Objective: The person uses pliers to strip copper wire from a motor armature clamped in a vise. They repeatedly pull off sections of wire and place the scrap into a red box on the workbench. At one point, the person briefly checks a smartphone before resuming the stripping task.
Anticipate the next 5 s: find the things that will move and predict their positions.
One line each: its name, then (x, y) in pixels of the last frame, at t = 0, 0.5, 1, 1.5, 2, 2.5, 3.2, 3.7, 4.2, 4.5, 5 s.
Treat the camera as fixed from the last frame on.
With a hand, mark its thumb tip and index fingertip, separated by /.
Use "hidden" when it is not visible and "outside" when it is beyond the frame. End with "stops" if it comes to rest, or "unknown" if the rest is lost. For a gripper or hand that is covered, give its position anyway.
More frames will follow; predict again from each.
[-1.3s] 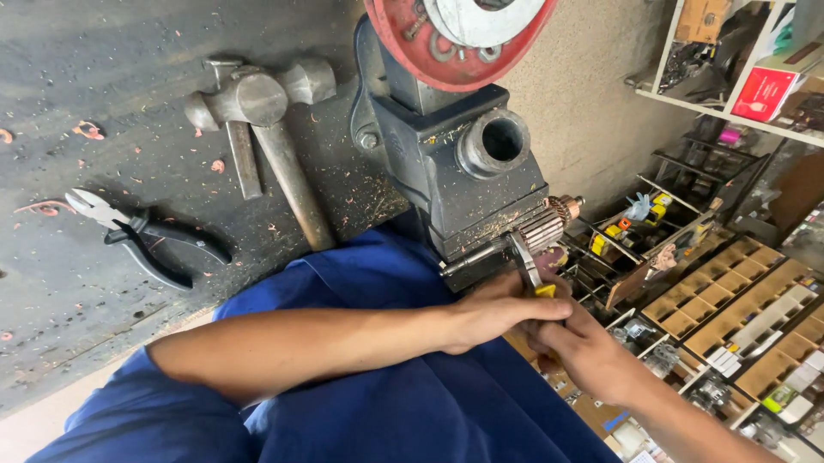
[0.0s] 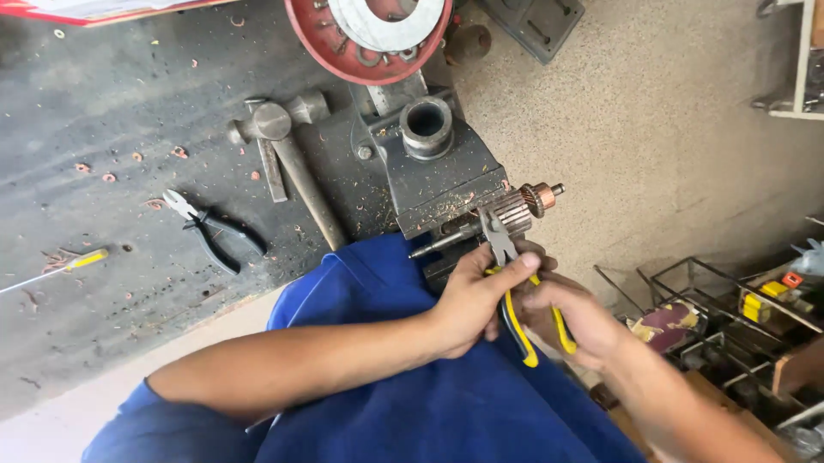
yellow-handled pliers: (518, 283) (514, 289) (525, 289) (554, 279) (566, 266) (547, 264) (542, 281) (575, 247) (566, 271) (565, 273) (585, 270)
left hand: (544, 257)/(534, 263) (516, 268)/(544, 263) (515, 284)/(541, 277) (559, 263)/(556, 273) (612, 246)/(582, 263) (573, 239)/(575, 241) (550, 269)/(539, 269) (631, 255)/(594, 262) (551, 267)/(584, 222) (551, 263)/(593, 229) (629, 244)/(604, 254)
right hand: (513, 300)/(498, 287) (523, 304)/(478, 302) (537, 284)/(513, 308) (579, 279)/(568, 298) (616, 283)/(621, 277) (535, 277)/(528, 279) (549, 265)/(534, 289) (632, 275)/(633, 278) (561, 293)/(556, 299) (561, 289)/(543, 301) (604, 239)/(594, 269)

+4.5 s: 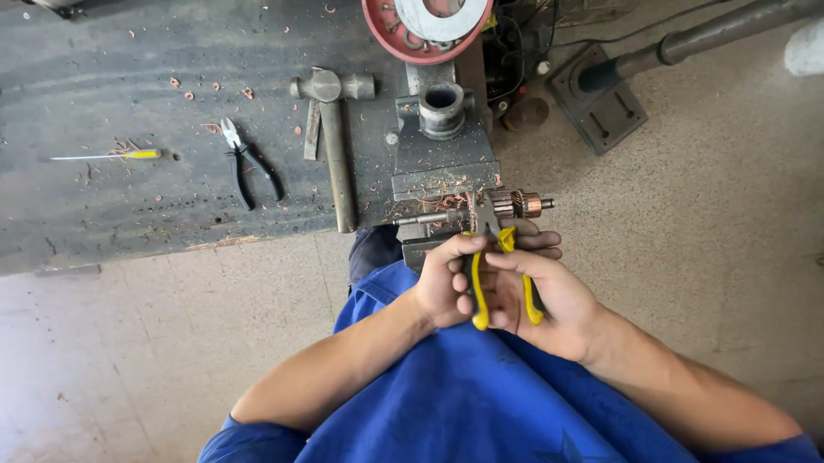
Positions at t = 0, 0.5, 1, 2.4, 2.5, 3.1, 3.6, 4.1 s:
yellow-handled pliers: (496, 252) (518, 262) (519, 237) (493, 263) (486, 265) (476, 274) (472, 262) (480, 254)
left hand: (487, 242)/(538, 231) (558, 244)/(542, 257) (552, 240)/(550, 250) (510, 288)/(524, 297) (499, 290)/(526, 306) (475, 304)/(491, 314) (453, 243)/(505, 248) (493, 245)/(470, 260)
right hand: (482, 256)/(466, 264) (543, 240)/(524, 259) (564, 270)/(542, 271) (468, 295)/(510, 237) (469, 288)/(505, 240) (449, 284)/(493, 251) (461, 288)/(490, 271) (467, 292)/(454, 306)

